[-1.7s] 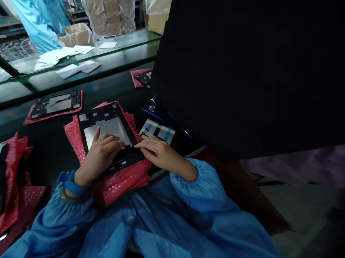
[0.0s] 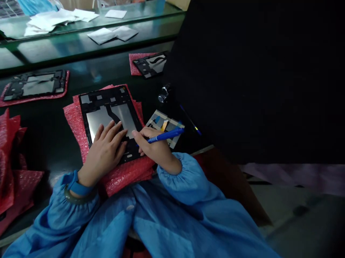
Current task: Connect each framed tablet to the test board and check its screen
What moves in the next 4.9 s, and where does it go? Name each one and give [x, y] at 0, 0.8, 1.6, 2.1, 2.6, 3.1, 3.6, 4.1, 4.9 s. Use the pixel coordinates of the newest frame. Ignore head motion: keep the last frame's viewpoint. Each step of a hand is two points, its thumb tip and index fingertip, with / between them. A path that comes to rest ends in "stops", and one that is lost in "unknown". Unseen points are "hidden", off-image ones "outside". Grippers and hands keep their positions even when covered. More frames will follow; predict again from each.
black framed tablet: [111, 125] [111, 125] [111, 131] [98, 118] [80, 101] [55, 77] stops
red bubble wrap sleeve: [124, 170] [124, 170] [117, 175] [106, 157] [90, 131] [64, 89] stops
blue pen: [165, 135] [160, 102] [162, 100] stops
test board's orange flex cable: [164, 125] [164, 125] [164, 125] [164, 125] [164, 125] [158, 124] [164, 117] [158, 121] [149, 127]
left hand: [125, 142]/[126, 130] [125, 141]/[126, 131] [94, 88]/[88, 99] unknown
right hand: [131, 131]/[139, 144] [162, 96]/[167, 83] [132, 156]/[128, 139] [185, 162]/[168, 137] [182, 141]/[172, 132] [153, 127]/[157, 119] [157, 120]/[155, 121] unknown

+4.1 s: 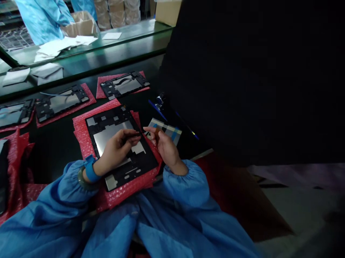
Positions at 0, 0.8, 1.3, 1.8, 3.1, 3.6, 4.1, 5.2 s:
test board's orange flex cable: [153, 130] [146, 137] [144, 136] [143, 138] [143, 140] stops
left hand: [136, 141]/[135, 134] [140, 138]/[135, 137] [138, 138]/[135, 138] [137, 139]/[137, 139] stops

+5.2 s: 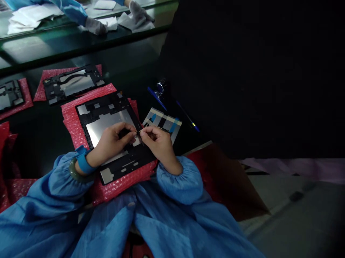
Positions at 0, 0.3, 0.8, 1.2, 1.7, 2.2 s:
black framed tablet: [114, 135] [114, 135] [114, 135] [114, 137] [193, 72] [121, 134]
test board's orange flex cable: [139, 133] [139, 133] [138, 131] [150, 138] [150, 138] hidden
clear protective screen film: hidden hidden hidden hidden [194, 72] [121, 135]
left hand: [138, 133]/[135, 133] [138, 133]/[135, 133] [136, 132]/[134, 126] [83, 117]/[77, 105] [102, 128]/[101, 117] [111, 155]/[119, 146]
right hand: [141, 132]/[140, 135] [140, 134]/[138, 135] [139, 132]/[138, 131] [124, 167]/[118, 161] [208, 127]/[201, 111] [184, 136]/[154, 145]

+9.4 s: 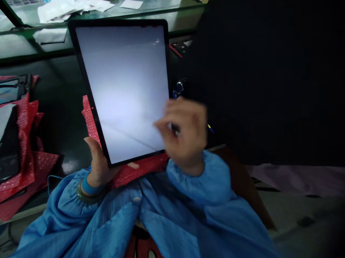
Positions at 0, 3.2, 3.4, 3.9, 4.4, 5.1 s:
black framed tablet: [127, 92] [126, 83] [128, 81] [126, 78] [127, 90] [130, 92]
clear protective screen film: [129, 86] [138, 65] [138, 65] [128, 66] [127, 90] [137, 80]
right hand: [157, 121]/[155, 122] [181, 65]/[176, 70] [184, 62]/[178, 70] [192, 61]/[178, 74] [194, 61]/[165, 75] [122, 76]/[112, 84]

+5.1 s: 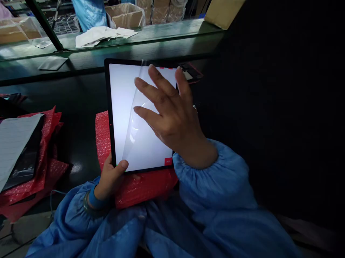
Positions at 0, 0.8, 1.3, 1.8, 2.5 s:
black framed tablet: [143, 116] [137, 111] [133, 107] [133, 112] [136, 124]
clear protective screen film: [151, 111] [139, 106] [134, 103] [134, 108] [136, 120]
right hand: [137, 107]/[127, 112] [160, 203]/[154, 189] [181, 150]/[180, 141] [179, 155]/[178, 146] [183, 156]/[179, 148]

